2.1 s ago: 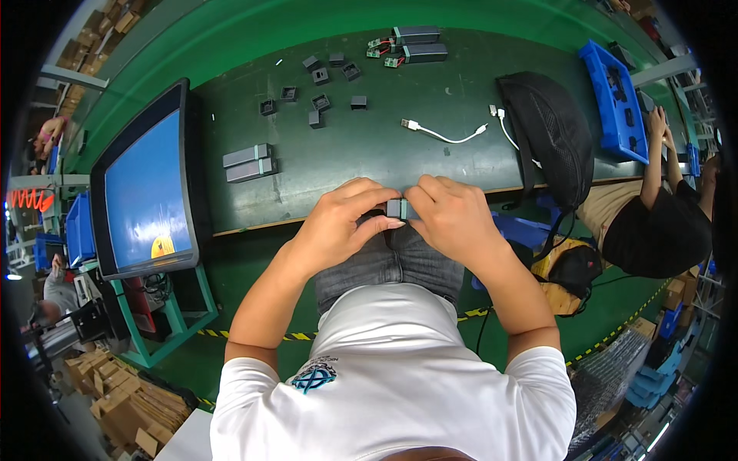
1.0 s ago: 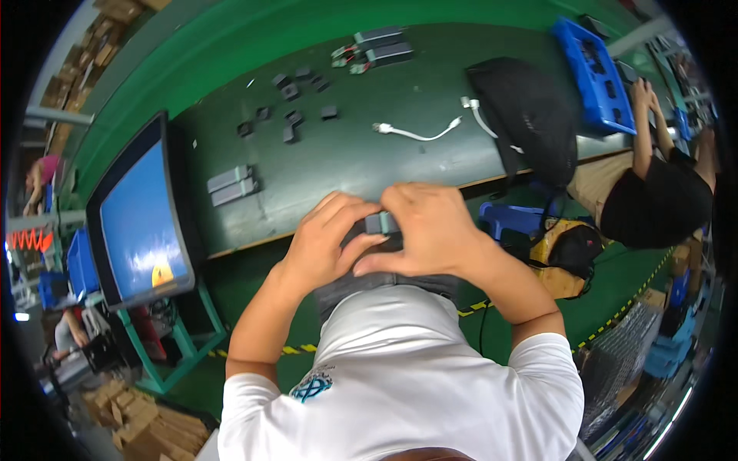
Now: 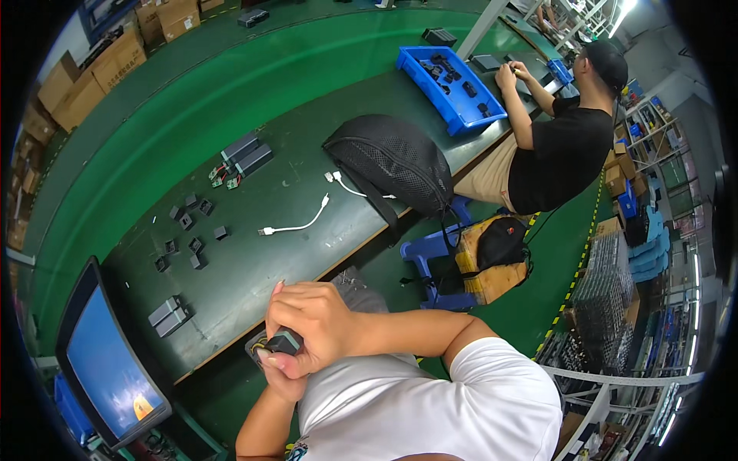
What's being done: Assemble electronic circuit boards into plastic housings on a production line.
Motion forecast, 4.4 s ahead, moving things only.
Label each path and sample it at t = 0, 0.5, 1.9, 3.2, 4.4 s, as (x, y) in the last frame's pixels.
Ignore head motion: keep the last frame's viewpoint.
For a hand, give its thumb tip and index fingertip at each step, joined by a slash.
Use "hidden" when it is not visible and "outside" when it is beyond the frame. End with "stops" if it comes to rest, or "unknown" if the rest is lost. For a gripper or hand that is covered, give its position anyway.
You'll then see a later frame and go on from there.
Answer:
gray power bank with teal band: (285, 341) (282, 333) (233, 306) (276, 307) (199, 320)
short white USB cable: (301, 227) (301, 227) (288, 236) (287, 293) (305, 215)
left hand: (252, 351)/(280, 291) (255, 334)/(281, 302) (254, 300)/(232, 278) (290, 308)/(271, 292) (223, 321)/(204, 295)
right hand: (270, 360)/(283, 328) (264, 344)/(278, 320) (279, 247)/(281, 236) (283, 301)/(288, 298) (311, 209)/(315, 207)

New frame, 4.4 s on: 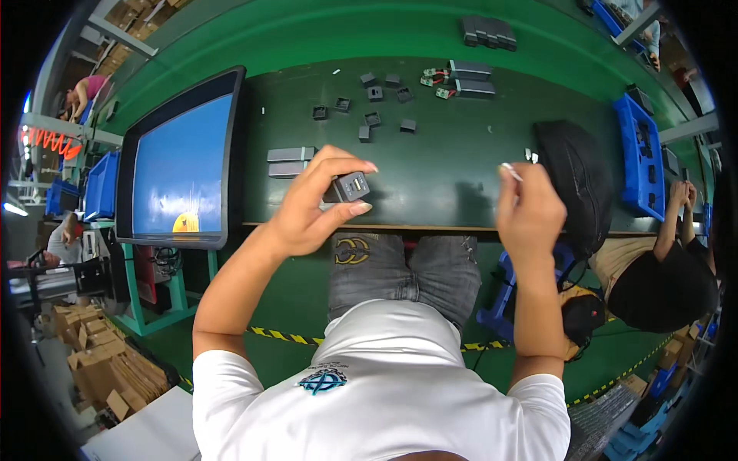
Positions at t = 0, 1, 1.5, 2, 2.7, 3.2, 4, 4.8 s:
gray power bank with teal band: (348, 188) (299, 136) stops
short white USB cable: (512, 173) (490, 172) stops
gray housing with wired circuit board: (473, 89) (470, 89) (452, 162) (420, 202) (425, 204) (422, 212) (426, 226) (449, 221)
left hand: (365, 205)/(368, 168) (312, 138)/(313, 123) (375, 196)/(383, 170) (410, 215)/(418, 171) (387, 210)/(405, 183) (386, 217)/(398, 199) (398, 233)/(397, 221) (363, 148)/(364, 124)
right hand: (513, 171)/(517, 172) (470, 108)/(470, 88) (433, 178)/(445, 159) (414, 216)/(416, 200) (430, 217)/(422, 185) (424, 227)/(418, 195) (426, 241)/(418, 212) (426, 229)/(432, 202)

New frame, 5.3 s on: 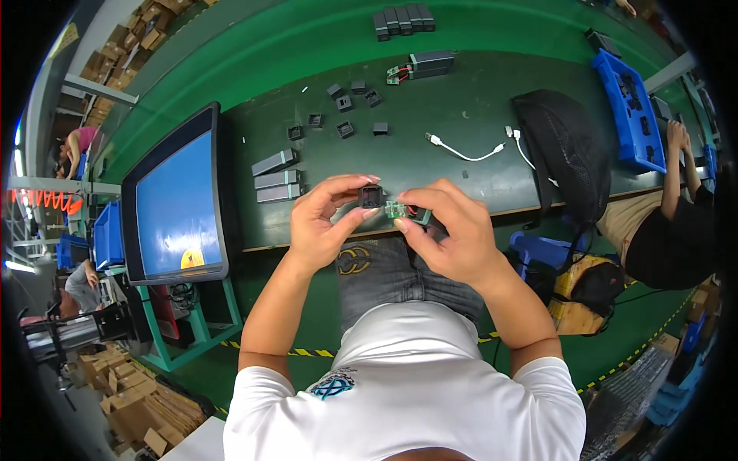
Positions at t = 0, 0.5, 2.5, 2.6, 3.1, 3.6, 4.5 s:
gray housing with wired circuit board: (424, 216) (414, 221) (411, 229) (413, 229) (424, 220) (427, 215) (426, 228)
dark gray plastic end cap: (371, 196) (392, 209) (391, 225) (393, 225) (396, 207) (397, 208) (405, 225)
left hand: (367, 213)/(365, 181) (381, 206)/(398, 190) (383, 237)/(406, 202) (386, 236)/(407, 202) (395, 220)/(402, 191) (396, 217)/(399, 195) (396, 238)/(404, 213)
right hand: (405, 223)/(407, 198) (411, 223)/(408, 205) (402, 238)/(405, 221) (402, 237)/(407, 221) (407, 227)/(417, 189) (415, 226)/(418, 195) (416, 242)/(422, 218)

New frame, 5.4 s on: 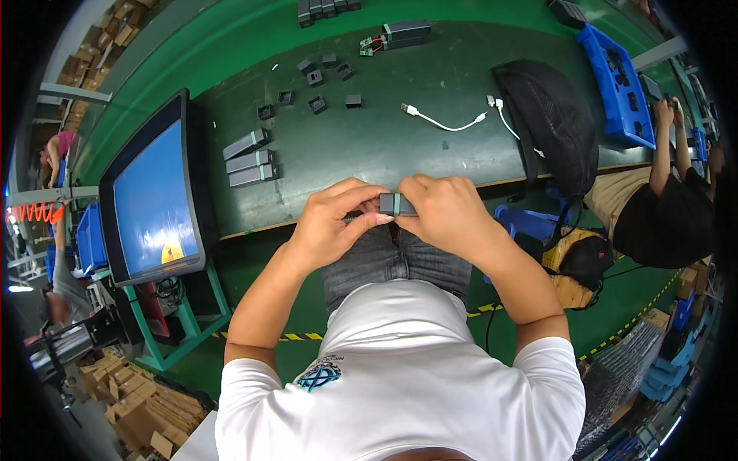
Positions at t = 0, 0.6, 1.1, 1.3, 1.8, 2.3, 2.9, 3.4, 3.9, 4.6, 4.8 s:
gray housing with wired circuit board: (408, 205) (409, 208) (388, 214) (386, 221) (359, 227) (386, 195) (393, 196) (413, 195) (419, 194) (421, 198) (419, 200)
dark gray plastic end cap: (387, 204) (390, 206) (374, 210) (373, 217) (348, 223) (370, 193) (375, 194) (387, 192) (381, 192) (378, 199) (377, 203)
right hand: (400, 219)/(411, 199) (403, 218)/(413, 200) (370, 225)/(399, 206) (364, 229)/(386, 209) (342, 238)/(368, 215) (349, 213)/(387, 185) (358, 219)/(391, 187) (397, 208)/(406, 177) (402, 216)/(402, 184) stops

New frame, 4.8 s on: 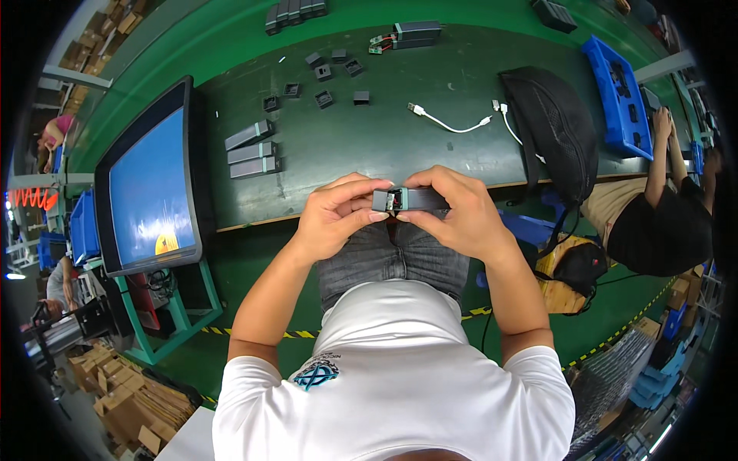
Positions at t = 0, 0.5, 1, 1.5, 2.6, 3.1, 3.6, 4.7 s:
short white USB cable: (451, 128) (451, 128) (451, 128) (451, 128) (451, 128) (451, 128) (451, 128) (395, 193)
gray housing with wired circuit board: (423, 199) (417, 203) (408, 211) (417, 215) (427, 215) (411, 189) (349, 178) (352, 203)
dark gray plastic end cap: (381, 201) (385, 204) (383, 209) (395, 219) (413, 215) (391, 187) (332, 148) (362, 200)
left hand: (379, 217)/(389, 184) (376, 215)/(388, 185) (370, 220)/(384, 191) (380, 227)/(395, 199) (393, 204)/(426, 178) (369, 164)/(419, 172) (340, 160)/(348, 142) (376, 218)/(367, 173)
right hand: (406, 218)/(411, 185) (417, 215)/(414, 188) (418, 222)/(409, 198) (414, 227)/(412, 198) (388, 221)/(414, 204) (385, 198)/(403, 175) (383, 178)/(390, 136) (390, 195)/(392, 186)

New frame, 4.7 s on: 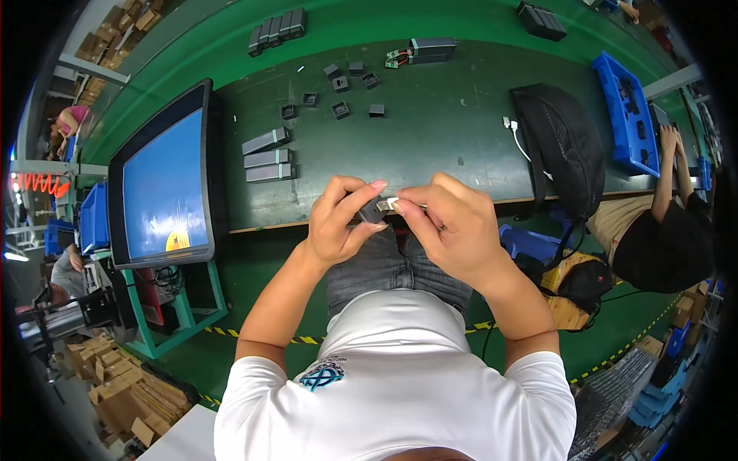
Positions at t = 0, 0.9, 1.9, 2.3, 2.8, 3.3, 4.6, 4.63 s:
short white USB cable: (406, 204) (423, 196) (432, 212) (435, 206) (471, 153) (465, 140) (472, 142) (472, 142)
gray housing with wired circuit board: (364, 212) (390, 206) (407, 219) (406, 216) (327, 207) (276, 188) stops
dark gray plastic end cap: (374, 210) (398, 202) (416, 214) (416, 212) (339, 200) (289, 186) stops
gray housing with wired circuit board: (432, 54) (432, 54) (432, 54) (432, 54) (432, 54) (432, 54) (406, 162) (402, 159)
left hand: (387, 227)/(380, 183) (400, 215)/(397, 182) (416, 226)/(409, 204) (419, 224)/(412, 200) (346, 218)/(334, 193) (287, 199)/(277, 159) (296, 198)/(278, 162) (302, 200)/(286, 163)
right hand: (401, 205)/(404, 197) (409, 197)/(415, 198) (421, 207)/(426, 212) (421, 201)/(427, 208) (472, 147)/(476, 149) (453, 147)/(458, 137) (397, 173)/(401, 156) (393, 173)/(396, 155)

